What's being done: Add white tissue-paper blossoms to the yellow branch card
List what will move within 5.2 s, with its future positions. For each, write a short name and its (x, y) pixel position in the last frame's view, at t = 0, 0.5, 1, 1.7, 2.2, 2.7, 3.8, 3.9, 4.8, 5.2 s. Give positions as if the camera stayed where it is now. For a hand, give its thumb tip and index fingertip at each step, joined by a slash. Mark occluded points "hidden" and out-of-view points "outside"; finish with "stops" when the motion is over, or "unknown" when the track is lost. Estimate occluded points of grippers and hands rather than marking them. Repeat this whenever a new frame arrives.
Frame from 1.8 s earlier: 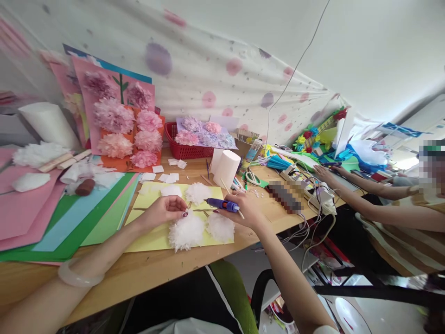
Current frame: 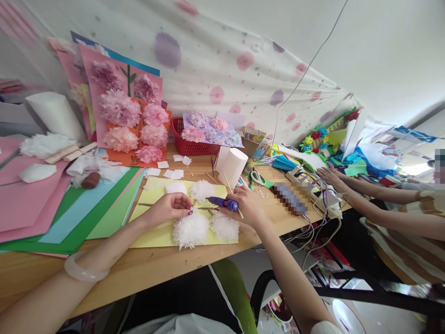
blue hot glue gun: (227, 203) (230, 202) (226, 203) (229, 205) (271, 206) (278, 207) stops
thin wooden stick: (234, 197) (237, 198) (234, 198) (237, 198) (280, 215) (305, 207) (318, 223) (322, 223) stops
left hand: (194, 214)/(189, 208) (196, 213)/(190, 208) (196, 214)/(189, 208) (196, 214)/(189, 208) (194, 213)/(189, 208) (194, 212)/(189, 208) (190, 210)/(186, 206) (191, 209)/(186, 204) (191, 203)/(184, 201) (190, 203)/(183, 202)
right hand: (217, 208)/(229, 208) (220, 205)/(232, 208) (217, 207)/(229, 209) (220, 209)/(233, 211) (263, 205)/(264, 214) (299, 203)/(290, 204) (301, 214)/(302, 218) (315, 218)/(304, 219) (322, 218)/(306, 218) (320, 217)/(305, 218)

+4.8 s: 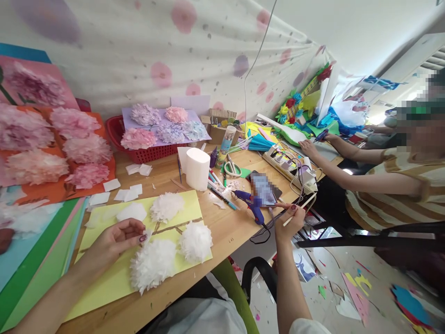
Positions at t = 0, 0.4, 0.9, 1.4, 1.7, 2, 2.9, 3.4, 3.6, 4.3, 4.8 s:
thin wooden stick: (300, 210) (298, 209) (293, 199) (287, 192) (284, 192) (281, 195) hidden hidden hidden (213, 231) (213, 227)
right hand: (295, 207)/(281, 206) (293, 205)/(280, 206) (286, 196)/(276, 195) (280, 190)/(273, 194) (277, 190)/(270, 195) (275, 194)/(268, 197) unknown

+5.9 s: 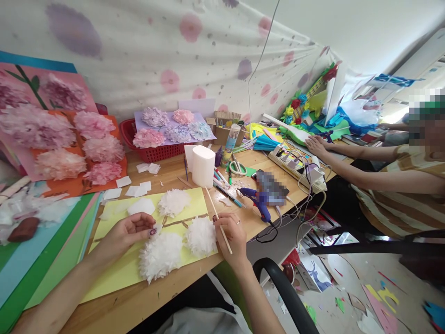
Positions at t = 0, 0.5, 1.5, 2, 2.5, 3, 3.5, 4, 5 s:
thin wooden stick: (219, 221) (220, 221) (223, 216) (227, 218) (217, 228) (217, 231) (209, 230) (200, 231) (198, 236)
small white tissue piece: (157, 227) (158, 227) (158, 226) (158, 225) (177, 209) (177, 211) (178, 212) hidden hidden
left hand: (156, 231)/(152, 224) (157, 230)/(153, 224) (157, 230)/(152, 225) (158, 229)/(153, 222) (174, 216)/(173, 205) (173, 214)/(175, 212) (175, 213)/(177, 211) (158, 225)/(157, 202) (156, 225)/(157, 200)
right hand: (221, 225)/(215, 228) (222, 225)/(217, 227) (219, 220)/(217, 219) (235, 218)/(223, 222) (226, 217)/(213, 232) (224, 218)/(212, 235) (214, 219)/(206, 236) (201, 220)/(198, 235) (201, 226)/(196, 238)

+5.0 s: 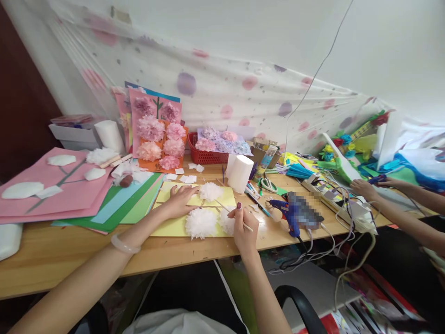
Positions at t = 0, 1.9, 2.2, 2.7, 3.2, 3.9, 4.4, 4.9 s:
thin wooden stick: (234, 215) (249, 215) (251, 213) (258, 220) (257, 220) (253, 221) (245, 218) (241, 219)
small white tissue piece: hidden hidden (180, 184) (191, 180) (179, 192) (214, 200) hidden hidden
left hand: (196, 206)/(201, 189) (168, 176)/(169, 176) (176, 187)/(176, 188) (189, 182)/(187, 177) (182, 189)/(180, 189) (214, 201)/(210, 202) (207, 203)/(205, 195) (201, 208)/(201, 194)
right hand: (239, 206)/(230, 219) (252, 211)/(243, 218) (255, 210)/(247, 217) (259, 215)/(254, 221) (257, 214)/(250, 223) (269, 214)/(252, 224) (252, 210)/(239, 219) (249, 211)/(237, 223)

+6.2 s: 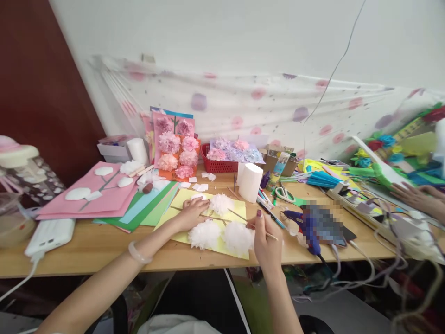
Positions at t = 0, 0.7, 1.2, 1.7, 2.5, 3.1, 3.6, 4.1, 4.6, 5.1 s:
thin wooden stick: (253, 224) (259, 225) (260, 225) (260, 224) (255, 229) (249, 224) (258, 225) (250, 224) (243, 208) (229, 198)
small white tissue piece: hidden (152, 170) (160, 171) (197, 194) (223, 208) (223, 206) (225, 208) hidden hidden hidden
left hand: (206, 216)/(211, 207) (153, 173)/(158, 170) (164, 172)/(162, 174) (197, 193)/(193, 195) (224, 208)/(218, 208) (225, 205)/(221, 204) (225, 206)/(223, 207) (220, 205)/(219, 202) (210, 216)/(210, 196) (212, 216)/(211, 195)
right hand: (255, 212)/(247, 227) (266, 216)/(261, 224) (267, 216)/(263, 225) (271, 218)/(258, 226) (261, 218)/(251, 232) (255, 217)/(248, 231) (264, 216)/(252, 228) (250, 216)/(248, 231) (246, 194)/(239, 212) (233, 182)/(229, 202)

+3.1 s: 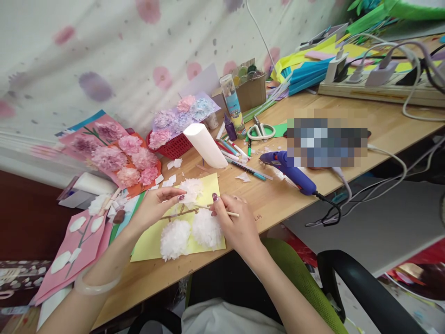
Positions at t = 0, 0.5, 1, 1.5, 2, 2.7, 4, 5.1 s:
blue hot glue gun: (288, 167) (288, 167) (288, 167) (288, 167) (288, 167) (288, 167) (288, 167) (281, 159)
thin wooden stick: (211, 209) (219, 207) (211, 209) (189, 199) (171, 194) (193, 208) (186, 217) hidden
left hand: (184, 198)/(185, 196) (189, 195)/(191, 196) (184, 198)/(184, 194) (187, 211)/(180, 189) (187, 211)/(180, 188) (188, 210)/(178, 188) (185, 210)/(178, 188) (180, 206)/(180, 188)
right hand: (214, 196)/(214, 217) (220, 192)/(216, 212) (206, 201)/(214, 218) (179, 181)/(192, 203) (159, 174)/(178, 197) (187, 186)/(194, 205) (181, 210)/(189, 219) (268, 170)/(286, 162)

